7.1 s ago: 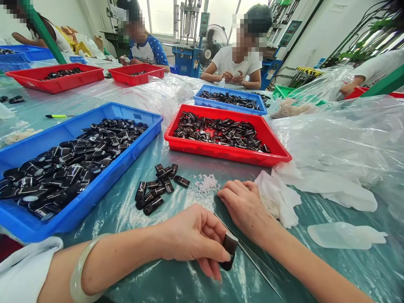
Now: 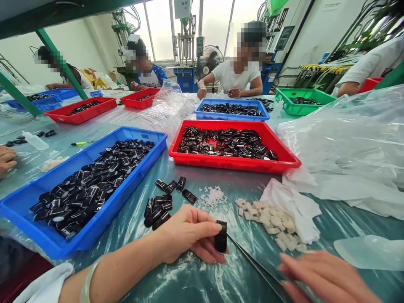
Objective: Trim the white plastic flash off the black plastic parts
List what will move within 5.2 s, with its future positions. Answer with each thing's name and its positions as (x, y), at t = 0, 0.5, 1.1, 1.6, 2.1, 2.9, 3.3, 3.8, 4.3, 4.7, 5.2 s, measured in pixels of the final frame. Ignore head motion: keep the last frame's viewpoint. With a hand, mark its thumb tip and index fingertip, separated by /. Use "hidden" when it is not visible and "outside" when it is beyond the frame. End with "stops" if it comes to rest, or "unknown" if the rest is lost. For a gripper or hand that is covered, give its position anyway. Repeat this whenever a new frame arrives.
black plastic part: (221, 237) (222, 240) (229, 261) (230, 270) (230, 275) (230, 278) (230, 280) (230, 281) (231, 281) (231, 281) (234, 282)
translucent squeeze bottle: (372, 252) (325, 244) (284, 238) (263, 239) (257, 246) (264, 249) (261, 252) stops
left hand: (228, 226)/(226, 246) (231, 237)/(227, 250) (234, 273)/(240, 273) (235, 285)/(239, 281) (235, 288)/(237, 289) (233, 291)/(240, 288) (234, 295)/(238, 299) (236, 295)/(239, 295) (237, 297)/(241, 296) (238, 297)/(239, 297) (236, 297)/(241, 293)

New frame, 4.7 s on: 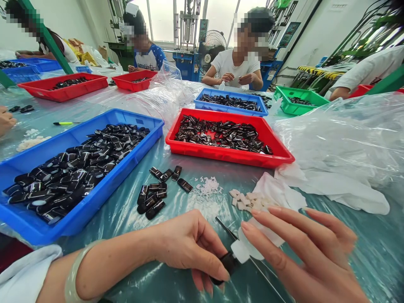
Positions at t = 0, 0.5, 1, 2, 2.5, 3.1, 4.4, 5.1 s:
black plastic part: (226, 265) (229, 266) (228, 267) (228, 267) (229, 267) (228, 266) (228, 266) (225, 249)
translucent squeeze bottle: (256, 239) (256, 240) (258, 241) (257, 242) (256, 241) (259, 241) hidden (356, 242)
left hand: (233, 280)/(233, 279) (231, 280)/(235, 276) (233, 283)/(237, 275) (234, 281)/(236, 278) (232, 283)/(234, 280) (232, 282)/(236, 276) (235, 287)/(240, 270) (236, 267)/(233, 262)
right hand: (278, 256)/(246, 231) (274, 246)/(247, 230) (271, 241)/(244, 231) (269, 241)/(244, 230) (270, 246)/(245, 231) (270, 239)/(246, 231) unknown

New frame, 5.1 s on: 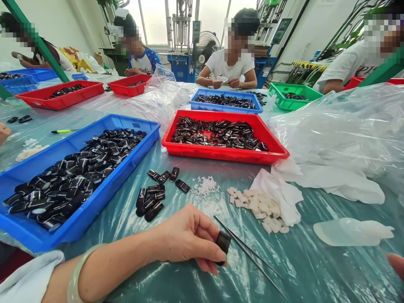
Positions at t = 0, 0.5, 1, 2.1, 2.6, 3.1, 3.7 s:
black plastic part: (222, 247) (221, 257) (221, 249) (221, 247) (220, 248) (220, 246) (212, 217)
left hand: (231, 263)/(229, 258) (227, 272)/(234, 260) (226, 265)/(232, 259) (226, 262)/(237, 264) (224, 259)/(237, 264) (224, 258)/(234, 263) (216, 221)/(215, 227)

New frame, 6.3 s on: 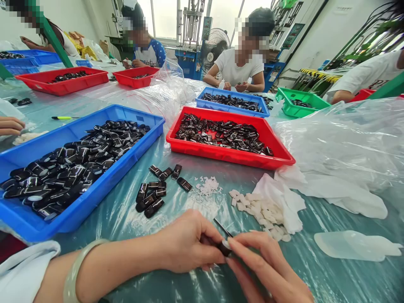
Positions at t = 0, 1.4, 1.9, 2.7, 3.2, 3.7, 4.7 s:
metal tweezers: (247, 254) hidden hidden (250, 255) (260, 259) (259, 259) (247, 242)
black plastic part: hidden hidden (145, 204) (210, 227) (232, 245) (231, 248) (226, 240)
left hand: (226, 260)/(229, 264) (93, 153)/(92, 163) (145, 199)/(149, 202) (221, 225)/(211, 214) (243, 231)/(233, 234) (240, 232)/(232, 237) (236, 227)/(226, 228)

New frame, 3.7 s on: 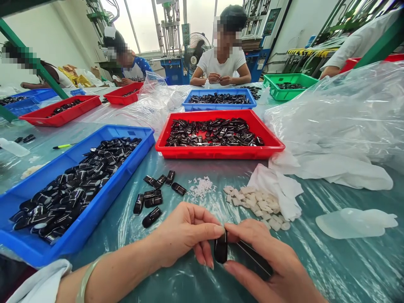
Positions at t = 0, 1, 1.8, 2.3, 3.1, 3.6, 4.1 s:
metal tweezers: (250, 252) (244, 237) (286, 208) (283, 214) (276, 223) (295, 241) (296, 221)
black plastic part: (221, 246) (217, 238) (219, 244) (223, 255) (223, 260) stops
left hand: (227, 228)/(223, 234) (223, 224)/(217, 227) (229, 238)/(222, 233) (233, 254)/(232, 246) (234, 253)/(233, 254) (234, 252)/(232, 257) (234, 254)/(232, 254)
right hand: (233, 253)/(224, 231) (246, 236)/(250, 248) (264, 213)/(261, 202) (261, 224)/(261, 212) (251, 232)/(251, 223) (253, 240)/(255, 240) (258, 227)/(263, 223)

